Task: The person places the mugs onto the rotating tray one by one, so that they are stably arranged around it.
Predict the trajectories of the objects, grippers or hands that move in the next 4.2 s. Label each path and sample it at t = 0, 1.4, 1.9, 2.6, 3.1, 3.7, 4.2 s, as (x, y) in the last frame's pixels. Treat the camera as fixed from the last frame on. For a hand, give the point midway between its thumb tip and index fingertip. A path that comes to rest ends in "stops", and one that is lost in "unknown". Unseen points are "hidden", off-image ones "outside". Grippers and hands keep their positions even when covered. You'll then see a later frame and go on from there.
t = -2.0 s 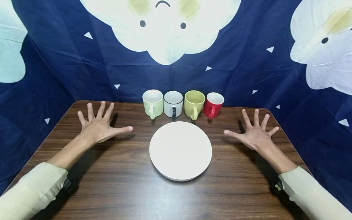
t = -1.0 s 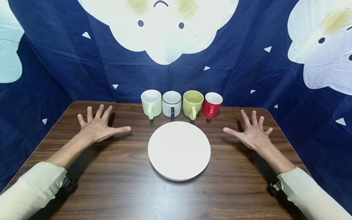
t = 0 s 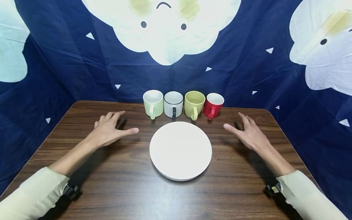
left hand: (125, 120) (140, 128) (143, 130) (148, 135) (150, 135) (154, 141) (152, 144)
right hand: (229, 118) (221, 112) (217, 110) (212, 111) (211, 110) (208, 112) (206, 113)

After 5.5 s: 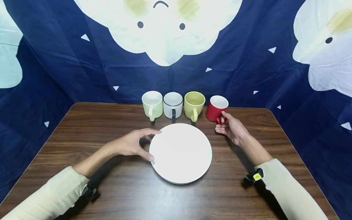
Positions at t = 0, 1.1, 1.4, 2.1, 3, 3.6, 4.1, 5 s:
red mug: (217, 109) (228, 110) (228, 111) (220, 117) (201, 124) (191, 127) (183, 129) (179, 130)
right hand: (218, 117) (234, 122) (236, 124) (229, 131) (210, 138) (199, 140) (189, 142) (182, 145)

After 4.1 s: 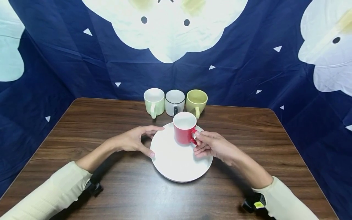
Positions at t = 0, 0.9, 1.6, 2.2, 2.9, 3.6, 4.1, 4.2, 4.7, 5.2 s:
right hand: (191, 141) (184, 143) (184, 144) (192, 137) (202, 119) (197, 115) (190, 116) (191, 116) (196, 116) (203, 118)

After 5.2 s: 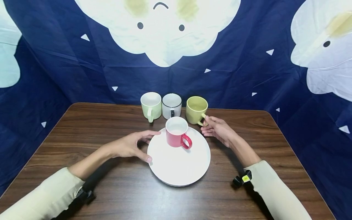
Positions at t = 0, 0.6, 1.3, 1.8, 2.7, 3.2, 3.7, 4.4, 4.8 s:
olive yellow mug: (197, 110) (199, 115) (205, 115) (203, 120) (198, 130) (195, 132) stops
right hand: (200, 121) (204, 128) (212, 130) (213, 136) (209, 146) (208, 147) (206, 145) (206, 145) (209, 149)

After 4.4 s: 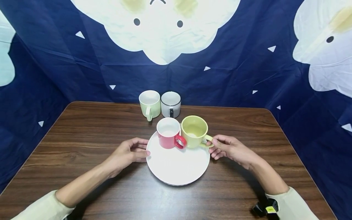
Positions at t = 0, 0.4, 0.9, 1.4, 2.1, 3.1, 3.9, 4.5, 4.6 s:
left hand: (146, 149) (145, 149) (145, 149) (145, 149) (140, 137) (140, 113) (145, 112) stops
right hand: (205, 145) (209, 149) (203, 161) (203, 161) (203, 161) (202, 161) (204, 161) (202, 164) (202, 164)

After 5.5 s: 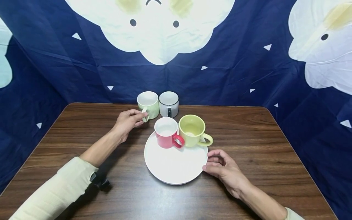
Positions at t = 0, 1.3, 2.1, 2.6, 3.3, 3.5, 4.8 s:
pale green ribbed mug: (148, 105) (140, 110) (126, 105) (127, 114) (137, 117) (140, 121) (156, 153)
left hand: (142, 114) (123, 116) (104, 114) (102, 123) (108, 128) (111, 132) (126, 153)

